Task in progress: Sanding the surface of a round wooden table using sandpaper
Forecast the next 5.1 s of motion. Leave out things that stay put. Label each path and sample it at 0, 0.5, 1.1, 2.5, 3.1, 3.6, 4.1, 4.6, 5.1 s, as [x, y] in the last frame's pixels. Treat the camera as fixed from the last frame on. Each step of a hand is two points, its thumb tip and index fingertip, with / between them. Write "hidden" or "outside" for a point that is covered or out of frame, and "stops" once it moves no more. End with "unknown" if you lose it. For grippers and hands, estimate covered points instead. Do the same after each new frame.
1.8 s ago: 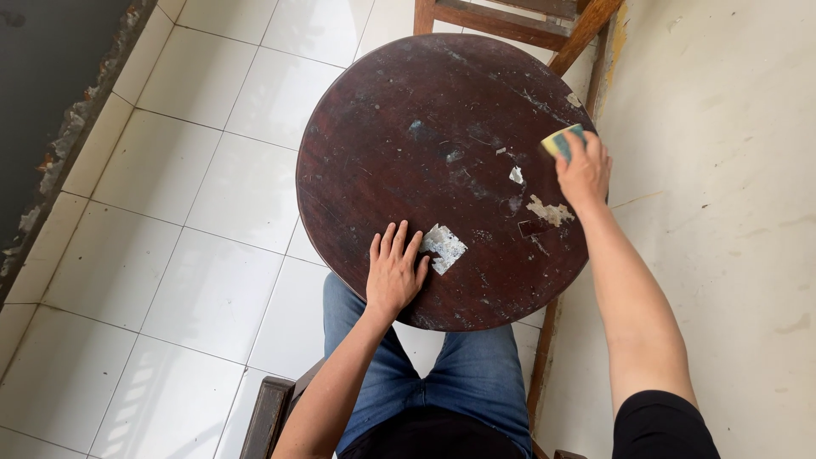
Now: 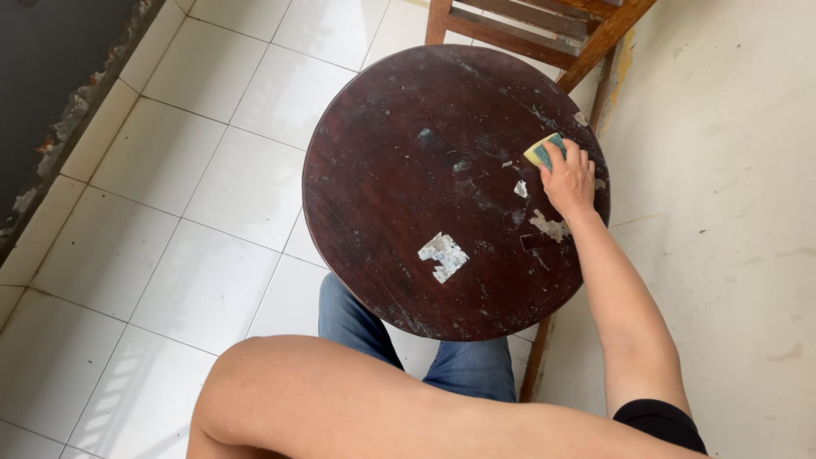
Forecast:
yellow and green sanding sponge: [544, 152] [531, 161] [449, 202] [480, 101] [525, 69] [457, 82] [448, 131] [574, 106] [490, 178]
right hand: [541, 166]/[546, 144] [536, 172]/[532, 155] [458, 215]/[450, 193] [482, 119]/[484, 100] [518, 85]/[526, 65] [463, 101]/[460, 79] [457, 147]/[454, 128] [563, 122]/[574, 103] [497, 187]/[495, 177]

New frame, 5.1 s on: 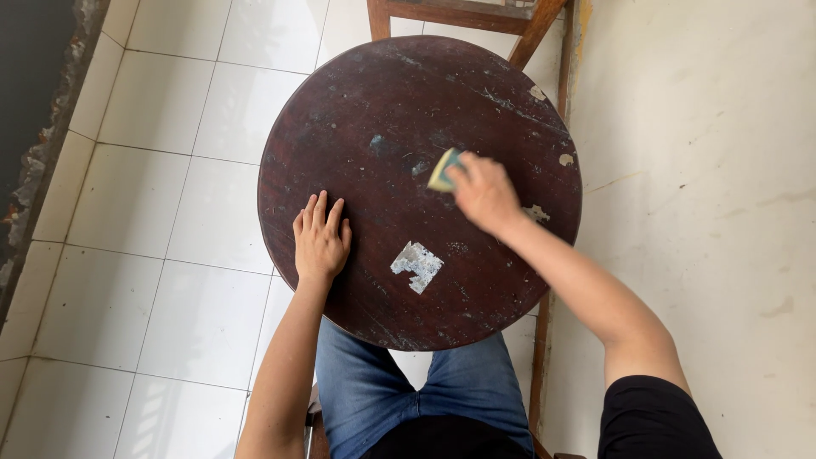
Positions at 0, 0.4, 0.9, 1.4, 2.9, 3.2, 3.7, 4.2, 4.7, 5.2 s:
yellow and green sanding sponge: [446, 171] [530, 158] [507, 209] [458, 272] [455, 274] [456, 288] [444, 288] [534, 241] [431, 315] [469, 275]
right hand: [455, 179]/[451, 169] [528, 175]/[532, 159] [513, 225]/[510, 206] [465, 286]/[461, 269] [459, 291]/[459, 274] [465, 304]/[459, 285] [450, 304]/[449, 287] [526, 255]/[532, 238] [440, 332]/[435, 313] [473, 292]/[474, 277]

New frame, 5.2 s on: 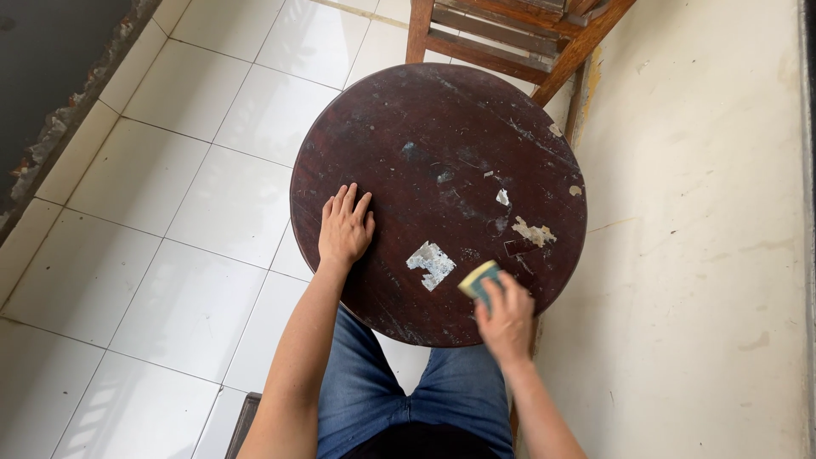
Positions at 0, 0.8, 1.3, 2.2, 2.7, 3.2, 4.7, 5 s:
yellow and green sanding sponge: [481, 280] [474, 282] [524, 259] [524, 263] [429, 311] [476, 278] [540, 256] [447, 299]
right hand: [482, 297]/[485, 282] [475, 300]/[478, 282] [519, 275]/[524, 260] [518, 275]/[524, 260] [436, 327]/[433, 308] [477, 293]/[480, 278] [535, 268]/[543, 255] [452, 316]/[451, 298]

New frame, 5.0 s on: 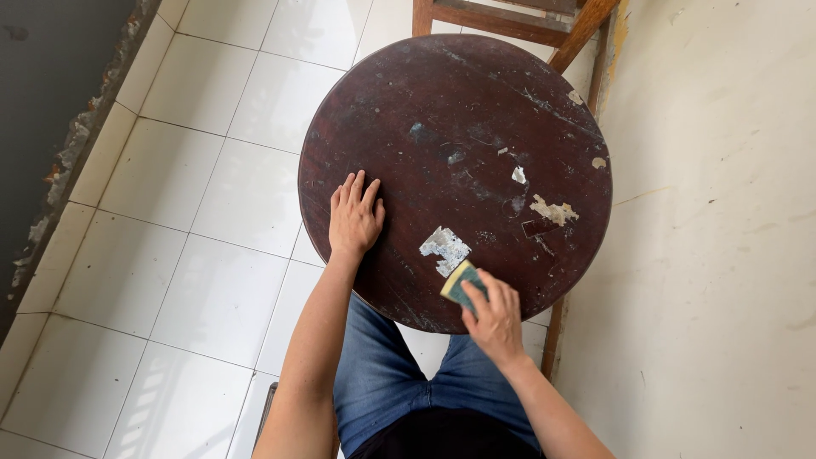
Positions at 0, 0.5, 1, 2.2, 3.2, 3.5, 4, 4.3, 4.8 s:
yellow and green sanding sponge: [463, 284] [539, 227] [476, 252] [489, 202] [437, 292] [524, 222] [432, 288] [498, 240] [447, 275]
right hand: [469, 301]/[467, 283] [532, 243]/[540, 226] [480, 269]/[478, 252] [489, 214]/[494, 203] [443, 310]/[443, 286] [522, 240]/[529, 220] [437, 303]/[439, 281] [498, 257]/[503, 239] [452, 291]/[456, 269]

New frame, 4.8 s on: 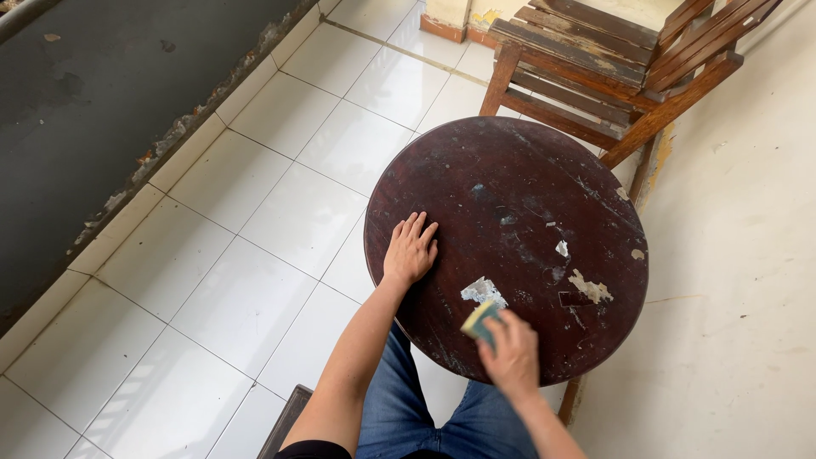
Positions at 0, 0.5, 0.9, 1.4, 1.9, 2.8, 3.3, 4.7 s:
yellow and green sanding sponge: [482, 321] [582, 302] [468, 335] [585, 298] [476, 356] [499, 344] [512, 334] [608, 315]
right hand: [484, 338]/[492, 318] [568, 316]/[585, 299] [467, 353]/[478, 331] [575, 309]/[590, 294] [478, 376]/[483, 351] [499, 364]/[507, 341] [506, 350]/[522, 332] [596, 324]/[613, 313]

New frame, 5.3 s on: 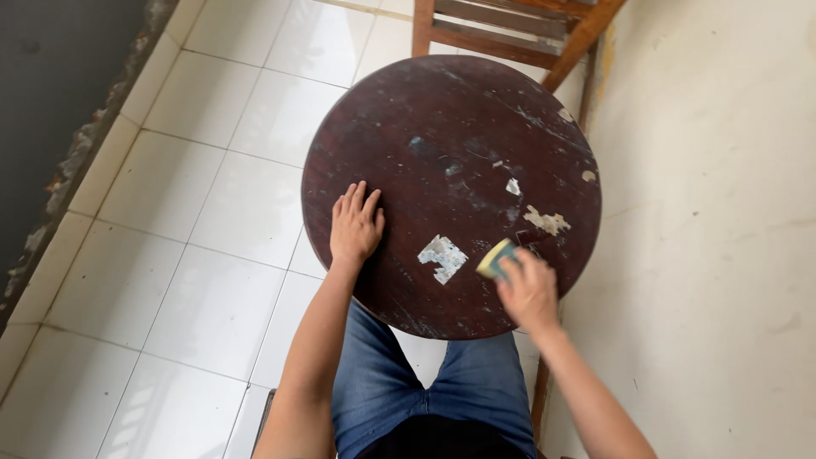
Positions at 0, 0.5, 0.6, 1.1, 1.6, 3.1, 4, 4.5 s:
yellow and green sanding sponge: [497, 260] [465, 277] [441, 308] [582, 232] [489, 243] [456, 128] [470, 60] [334, 105]
right hand: [499, 278]/[501, 260] [468, 294]/[472, 281] [444, 323]/[445, 306] [570, 243]/[583, 231] [491, 257]/[491, 242] [463, 143]/[460, 124] [469, 75]/[468, 59] [340, 119]/[333, 101]

